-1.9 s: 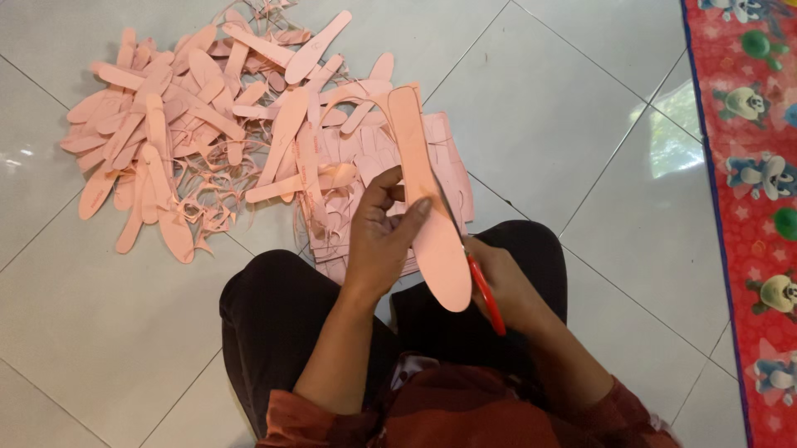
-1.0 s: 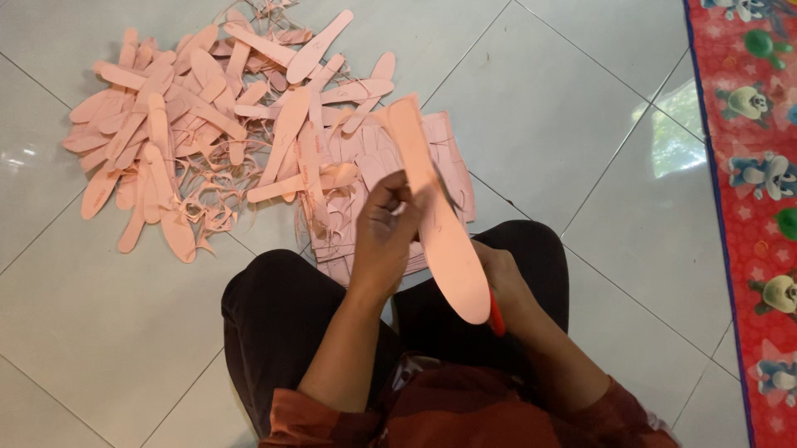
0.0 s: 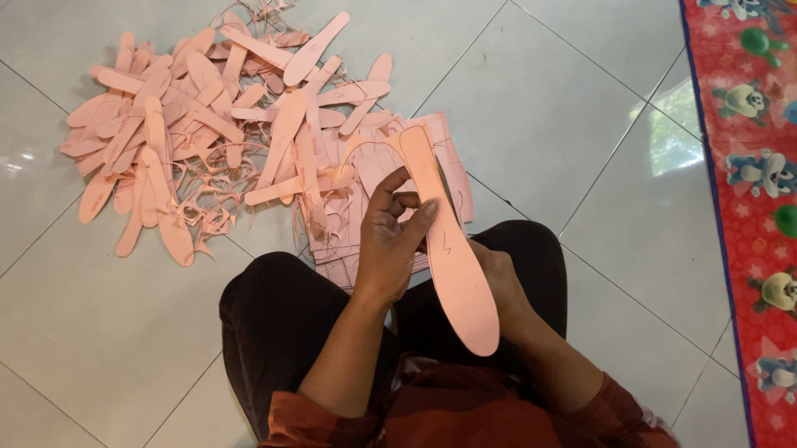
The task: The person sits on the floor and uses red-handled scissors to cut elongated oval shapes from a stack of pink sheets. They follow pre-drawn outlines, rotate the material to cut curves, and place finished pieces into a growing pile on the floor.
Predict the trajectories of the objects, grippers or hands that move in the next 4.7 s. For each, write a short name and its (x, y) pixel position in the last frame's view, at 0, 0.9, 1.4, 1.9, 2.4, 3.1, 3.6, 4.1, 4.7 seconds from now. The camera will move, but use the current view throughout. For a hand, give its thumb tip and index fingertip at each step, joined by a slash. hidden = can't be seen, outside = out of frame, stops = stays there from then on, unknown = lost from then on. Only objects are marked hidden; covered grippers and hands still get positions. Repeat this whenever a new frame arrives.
red-handled scissors: (458, 224) (464, 236) (464, 253) (469, 246) (471, 248) (479, 261) (470, 237) (470, 239) (471, 245)
pink insole-shaped cutout: (448, 244) (462, 278) (455, 288) (463, 308) (442, 315) (400, 313) (373, 240) (359, 248) (345, 227)
left hand: (435, 206)/(417, 168) (439, 207)/(426, 183) (428, 201)/(425, 203) (445, 211)/(441, 215) (446, 223)/(436, 227) (438, 237)/(432, 241) (448, 211)/(443, 193) (436, 203)/(445, 205) (426, 201)/(433, 199)
right hand: (443, 275)/(443, 250) (446, 271)/(443, 247) (446, 272)/(444, 251) (453, 264)/(447, 233) (457, 265)/(444, 240) (472, 284)/(484, 287) (454, 246)/(449, 265) (464, 245)/(445, 253) (471, 251)/(459, 275)

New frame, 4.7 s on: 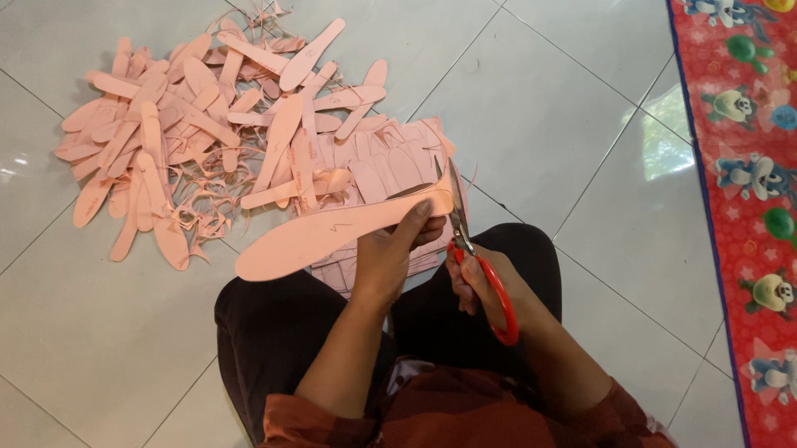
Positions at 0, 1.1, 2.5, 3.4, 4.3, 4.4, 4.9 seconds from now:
pink insole-shaped cutout: (341, 230) (345, 200) (377, 116) (374, 113) (408, 131) (404, 131) (397, 137)
left hand: (422, 204)/(429, 202) (443, 209)/(434, 200) (432, 210)/(398, 166) (427, 210)/(396, 165) (437, 213)/(423, 181) (435, 213)/(421, 180) (429, 204)/(417, 176)
right hand: (466, 253)/(455, 278) (470, 258)/(436, 249) (468, 279)/(451, 280) (457, 270)/(462, 293) (456, 268)/(455, 274) (454, 264)/(456, 278) (450, 262)/(455, 284)

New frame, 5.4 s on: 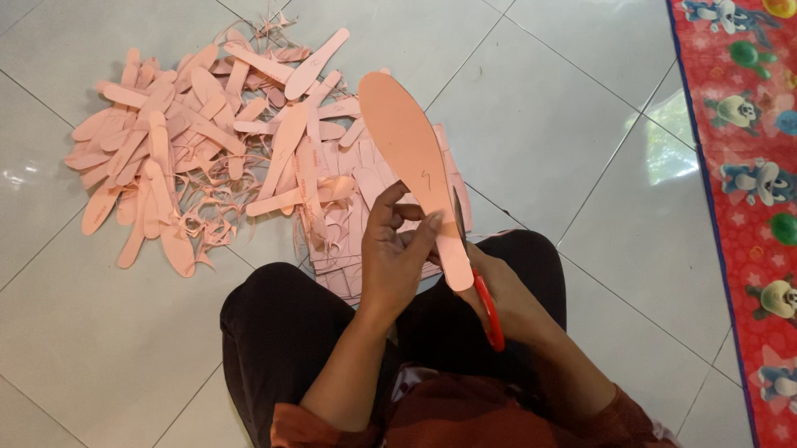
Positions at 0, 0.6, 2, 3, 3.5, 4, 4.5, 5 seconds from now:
red-handled scissors: (473, 268) (473, 274) (470, 265) (473, 254) (469, 248) (463, 207) (443, 179) (467, 160)
pink insole-shaped cutout: (421, 178) (415, 179) (436, 228) (446, 237) (440, 233) (386, 213) (383, 209) (302, 187)
pink sheet with drawn outlines: (376, 174) (376, 174) (376, 174) (376, 174) (376, 174) (376, 174) (401, 182) (384, 179)
left hand: (436, 217)/(415, 181) (432, 215)/(410, 184) (432, 213)/(418, 189) (445, 223)/(432, 192) (438, 217)/(426, 190) (385, 198)/(376, 175) (391, 199)/(363, 173) (353, 184)/(280, 166)
right hand: (449, 274)/(438, 244) (452, 270)/(452, 278) (454, 280)/(447, 248) (454, 259)/(447, 234) (458, 261)/(458, 260) (444, 213)/(452, 236) (417, 194)/(454, 165) (453, 178)/(462, 161)

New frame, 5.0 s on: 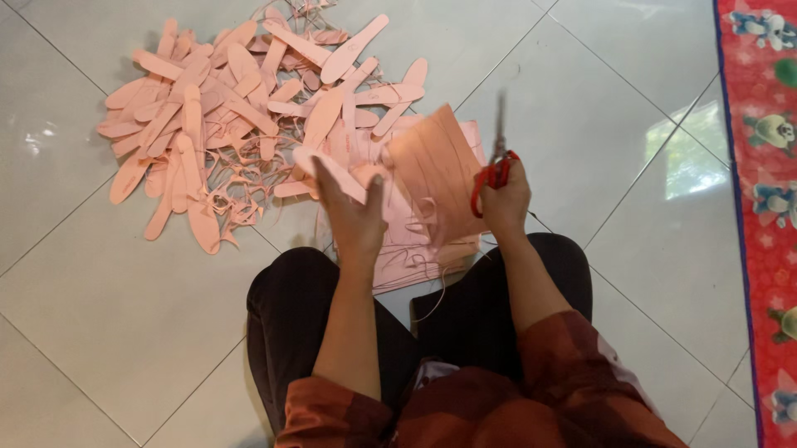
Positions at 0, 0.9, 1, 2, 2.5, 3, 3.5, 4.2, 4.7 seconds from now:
red-handled scissors: (498, 159) (467, 266) (464, 268) (471, 262) (479, 259) (479, 261) (477, 258) (502, 260) (500, 258)
pink sheet with drawn outlines: (438, 174) (322, 98) (330, 92) (403, 106) (430, 110) (435, 109) (426, 109) (490, 131) (485, 132)
left hand: (382, 175)/(311, 151) (358, 166)/(336, 156) (367, 165)/(346, 158) (411, 188)/(390, 158) (430, 200)/(403, 162) (429, 200)/(407, 167) (426, 198)/(405, 168) (457, 217)/(445, 187) (454, 217)/(442, 187)
right hand: (481, 177)/(492, 160) (454, 282)/(454, 277) (452, 284)/(448, 272) (463, 274)/(468, 296) (477, 265)/(465, 289) (473, 272)/(477, 303) (483, 268)/(466, 297) (500, 259)/(483, 291) (502, 263)/(491, 297)

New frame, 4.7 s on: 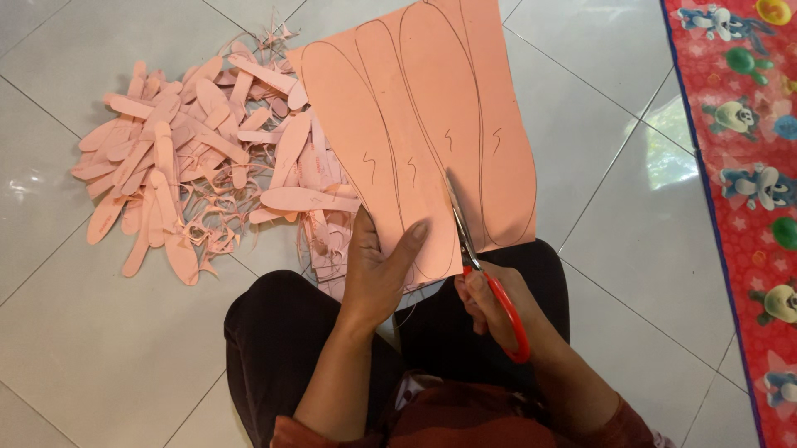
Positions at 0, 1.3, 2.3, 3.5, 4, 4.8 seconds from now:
pink sheet with drawn outlines: (421, 143) (433, 174) (428, 188) (432, 203) (439, 218) (433, 230)
left hand: (421, 227)/(408, 199) (415, 218)/(407, 194) (400, 212)/(400, 197) (395, 211)/(395, 197) (420, 216)/(416, 203) (408, 212)/(399, 194)
right hand: (473, 267)/(470, 302) (471, 264)/(470, 302) (462, 280)/(461, 296) (465, 281)/(461, 280) (454, 275)/(449, 265) (455, 280)/(453, 273)

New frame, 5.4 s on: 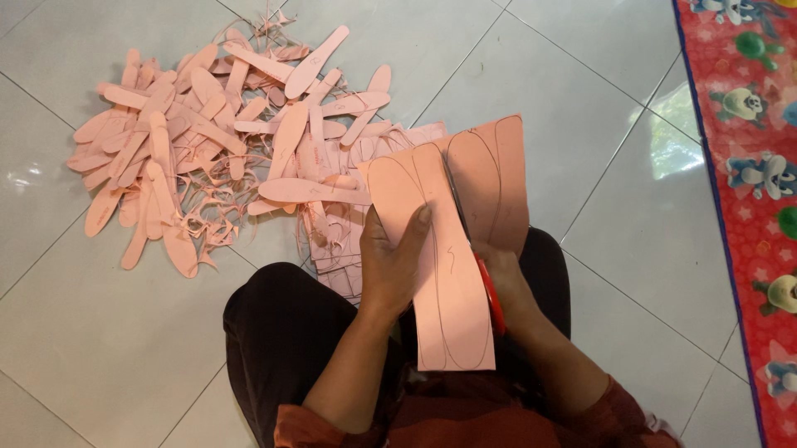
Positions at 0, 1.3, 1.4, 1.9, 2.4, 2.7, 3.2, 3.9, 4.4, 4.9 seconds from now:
red-handled scissors: (474, 251) (473, 222) (472, 220) (472, 222) (472, 228) (473, 229) (481, 236) (460, 242) (477, 241) (476, 245)
pink sheet with drawn outlines: (442, 236) (434, 273) (434, 273) (424, 271) (419, 276) (420, 278) (411, 281) (362, 246) (368, 241) (354, 229)
left hand: (425, 210)/(421, 196) (436, 223)/(431, 203) (435, 221)/(430, 203) (430, 223)/(428, 205) (429, 225)/(430, 211) (430, 227)/(432, 214) (424, 232)/(424, 216) (418, 221)/(440, 209) (429, 219)/(458, 223) (417, 219)/(433, 213)
right hand: (459, 262)/(454, 257) (466, 237)/(458, 237) (465, 236)/(461, 240) (465, 234)/(462, 251) (466, 238)/(457, 251) (471, 240)/(465, 261) (474, 245)/(480, 272) (456, 248)/(446, 273) (474, 252)/(451, 254) (473, 250)/(456, 269)

